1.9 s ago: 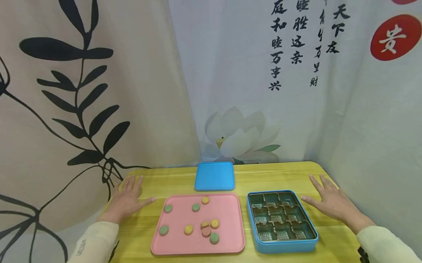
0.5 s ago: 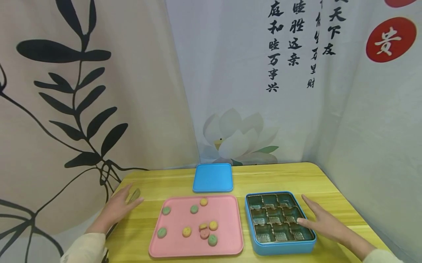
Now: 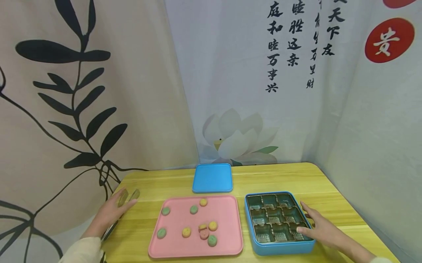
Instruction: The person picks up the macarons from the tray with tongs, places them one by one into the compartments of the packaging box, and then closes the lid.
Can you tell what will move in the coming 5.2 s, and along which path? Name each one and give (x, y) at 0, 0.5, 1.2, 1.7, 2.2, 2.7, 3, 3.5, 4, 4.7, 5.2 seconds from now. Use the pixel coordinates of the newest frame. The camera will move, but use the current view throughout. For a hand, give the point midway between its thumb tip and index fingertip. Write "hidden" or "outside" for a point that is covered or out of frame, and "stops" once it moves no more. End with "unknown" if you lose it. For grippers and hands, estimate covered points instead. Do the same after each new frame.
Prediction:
metal tongs: (118, 216) (118, 216) (118, 216) (119, 215) (118, 215) (118, 214) (118, 214) (119, 211) (125, 199) (143, 191) (158, 192)
left hand: (124, 194) (115, 197) (105, 207) (106, 214) (109, 219) (112, 222) (112, 223) (112, 220) (117, 207) (135, 197) (149, 196)
right hand: (295, 213) (295, 221) stops

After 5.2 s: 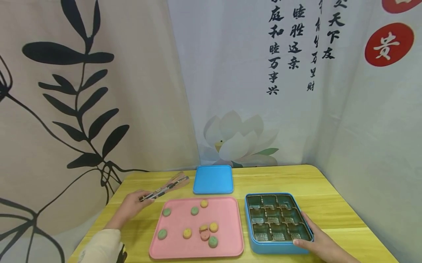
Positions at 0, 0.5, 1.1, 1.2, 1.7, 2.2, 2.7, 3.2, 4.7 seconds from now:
metal tongs: (160, 192) (166, 197) (165, 209) (165, 211) (167, 214) (170, 215) (170, 215) (172, 211) (227, 209)
green macaron: (194, 211) (194, 211) (194, 211) (194, 211) (194, 211) (194, 211) (194, 208) (194, 202) (254, 207)
left hand: (151, 197) (156, 204) (154, 216) (153, 218) (154, 222) (156, 223) (156, 223) (158, 219) (209, 214)

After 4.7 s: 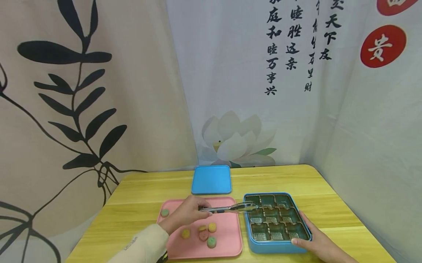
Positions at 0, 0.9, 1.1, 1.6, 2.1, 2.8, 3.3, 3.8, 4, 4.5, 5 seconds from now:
metal tongs: (226, 209) (235, 217) (234, 216) (225, 208) (204, 200) (181, 204) (175, 216) (173, 228) (173, 229) (174, 226) (173, 226)
green macaron: (253, 207) (258, 236) stops
left hand: (208, 214) (216, 221) (215, 219) (207, 214) (190, 206) (168, 209) (160, 222) (159, 235) stops

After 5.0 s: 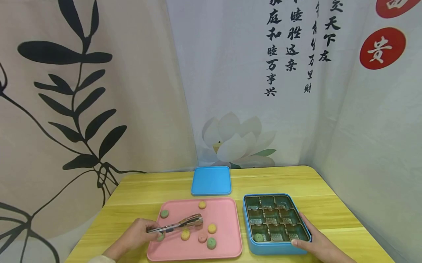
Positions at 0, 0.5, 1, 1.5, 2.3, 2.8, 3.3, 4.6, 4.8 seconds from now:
metal tongs: (173, 226) (173, 225) (182, 217) (202, 209) (246, 214) (253, 221) (252, 218) (210, 196) (203, 195)
yellow macaron: (199, 222) (199, 220) (207, 214) (227, 206) (272, 214) (277, 224) (275, 239) stops
left hand: (159, 235) (159, 232) (167, 225) (186, 216) (227, 218) (234, 225) (234, 223) (196, 202) (189, 202)

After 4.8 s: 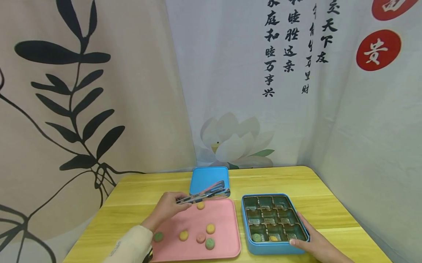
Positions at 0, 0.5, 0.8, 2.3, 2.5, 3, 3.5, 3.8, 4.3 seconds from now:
metal tongs: (201, 196) (183, 198) (178, 200) (176, 211) (176, 212) (176, 211) (175, 210) (175, 209) (180, 207)
left hand: (187, 202) (170, 204) (165, 206) (164, 218) (164, 219) (163, 219) (162, 218) (161, 217) (167, 215)

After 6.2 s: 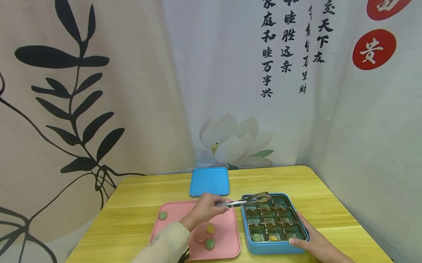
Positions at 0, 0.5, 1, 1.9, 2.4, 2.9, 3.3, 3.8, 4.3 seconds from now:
metal tongs: (241, 202) (260, 212) (265, 220) (251, 207) (224, 196) (199, 193) (185, 196) (167, 208) (158, 222)
yellow macaron: (265, 199) (286, 212) (291, 222) (290, 236) stops
left hand: (225, 207) (241, 217) (246, 223) (234, 211) (209, 201) (187, 199) (172, 203) (154, 215) (145, 230)

